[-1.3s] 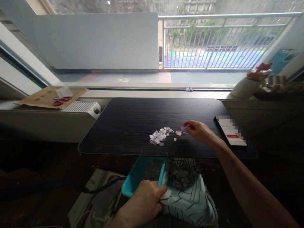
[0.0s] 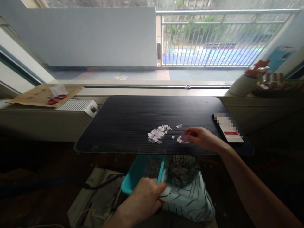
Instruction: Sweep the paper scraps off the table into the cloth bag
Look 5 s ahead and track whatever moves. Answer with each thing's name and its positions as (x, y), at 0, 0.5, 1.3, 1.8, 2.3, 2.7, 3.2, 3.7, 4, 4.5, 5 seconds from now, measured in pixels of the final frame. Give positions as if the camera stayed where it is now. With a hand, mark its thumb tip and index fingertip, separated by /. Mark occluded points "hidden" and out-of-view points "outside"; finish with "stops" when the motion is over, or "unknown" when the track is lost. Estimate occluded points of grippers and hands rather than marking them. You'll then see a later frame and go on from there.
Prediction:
pink transparent protractor: (187, 138) (186, 134) (184, 147) (178, 132) (172, 134) (176, 131) (185, 130) (178, 142) (178, 139) (177, 141) (176, 147)
teal plastic bin: (144, 174) (145, 174) (145, 174) (148, 174) (146, 174) (144, 175) (150, 174) (154, 173) stops
striped cloth bag: (186, 188) (187, 187) (187, 187) (189, 187) (185, 186) (185, 187) (189, 186) (194, 186) stops
left hand: (157, 199)/(161, 198) (160, 198)/(162, 196) (160, 197)/(162, 195) (162, 202)/(163, 197) (160, 205)/(161, 199) (157, 202)/(160, 199) (164, 204)/(165, 199) (168, 202)/(169, 197) stops
right hand: (190, 137)/(185, 136) (190, 135)/(186, 134) (190, 145)/(186, 147) (181, 133)/(180, 131) (173, 134)/(171, 132) (179, 132)/(177, 130) (190, 130)/(187, 129) (186, 141)/(181, 141) (184, 139)/(180, 139) (184, 142)/(179, 143) (182, 149)/(178, 150)

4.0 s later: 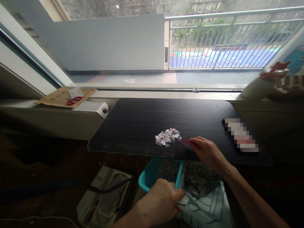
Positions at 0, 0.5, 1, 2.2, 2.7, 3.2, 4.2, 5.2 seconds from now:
pink transparent protractor: (186, 142) (185, 145) (184, 152) (193, 137) (192, 135) (190, 134) (190, 142) (188, 148)
teal plastic bin: (161, 177) (161, 175) (161, 176) (153, 185) (151, 178) (149, 179) stops
striped cloth bag: (203, 194) (203, 194) (204, 195) (194, 196) (189, 181) (188, 182) (190, 190) (190, 191)
left hand: (176, 208)/(176, 203) (177, 209)/(176, 202) (176, 208)/(176, 202) (173, 220)/(172, 212) (171, 202)/(169, 196) (171, 206)/(168, 201) stops
right hand: (193, 144)/(188, 143) (192, 147)/(187, 147) (191, 154)/(186, 154) (197, 139)/(196, 136) (197, 139)/(197, 132) (195, 136)/(194, 129) (198, 139)/(194, 135) (196, 144)/(191, 141)

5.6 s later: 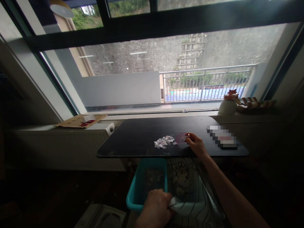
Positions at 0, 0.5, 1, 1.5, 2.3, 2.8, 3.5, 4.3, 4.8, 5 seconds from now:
pink transparent protractor: (181, 139) (181, 141) (181, 137) (179, 140) (179, 145) (178, 144) (178, 147) (171, 143) (170, 148) (169, 149)
teal plastic bin: (148, 184) (149, 184) (149, 184) (149, 184) (160, 185) (161, 184) (161, 184) (155, 185) stops
striped cloth bag: (190, 192) (190, 192) (190, 193) (190, 193) (201, 195) (201, 195) (201, 194) (195, 192) stops
left hand: (171, 209)/(170, 209) (171, 210)/(170, 210) (171, 211)/(170, 209) (172, 210)/(171, 209) (183, 216)/(182, 217) (186, 217)/(183, 216) (186, 217)/(182, 216) (178, 216)/(176, 214) stops
right hand: (187, 138)/(185, 136) (185, 139)/(184, 137) (185, 138)/(184, 136) (185, 139)/(183, 138) (184, 142)/(183, 141) (184, 142)/(182, 141) (183, 144)/(182, 143) (178, 142)/(176, 140) (175, 146)/(173, 144) (174, 146)/(173, 144)

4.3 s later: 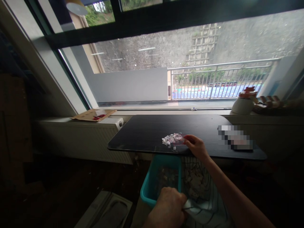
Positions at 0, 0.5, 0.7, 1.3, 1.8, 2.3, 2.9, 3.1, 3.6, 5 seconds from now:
pink transparent protractor: (179, 141) (177, 145) (177, 146) (176, 141) (176, 143) (185, 138) (179, 142) (177, 141) (177, 148) (184, 142)
right hand: (186, 140)/(184, 138) (183, 144)/(181, 141) (182, 144)/(180, 142) (180, 143)/(179, 141) (183, 143)/(181, 141) (189, 138)/(187, 137) (186, 141)/(184, 140) (184, 142)/(182, 141) (183, 146)/(181, 145) (191, 140)/(188, 139)

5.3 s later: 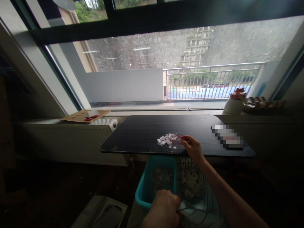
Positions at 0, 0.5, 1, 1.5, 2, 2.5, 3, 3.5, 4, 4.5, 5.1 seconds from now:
pink transparent protractor: (177, 140) (185, 144) (194, 146) (192, 145) (183, 137) (182, 134) (187, 137) (197, 154) (183, 139) (188, 146) (186, 141)
right hand: (183, 140)/(181, 139) (190, 142)/(188, 141) (200, 146)/(198, 144) (198, 145)/(196, 143) (187, 138)/(184, 136) (186, 136)/(185, 134) (193, 138)/(191, 137) (204, 155)/(200, 153) (190, 140)/(187, 140) (193, 145)/(191, 144) (191, 141)/(189, 140)

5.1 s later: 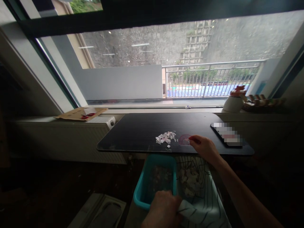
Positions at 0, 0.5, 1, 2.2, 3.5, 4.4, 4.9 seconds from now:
pink transparent protractor: (185, 140) (188, 141) (187, 143) (173, 145) (174, 139) (178, 143) (184, 143)
right hand: (190, 139)/(187, 138) (193, 141)/(191, 140) (193, 144)/(191, 143) (179, 144)/(177, 143) (179, 141)/(177, 139) (183, 143)/(181, 142) (191, 143)/(189, 142)

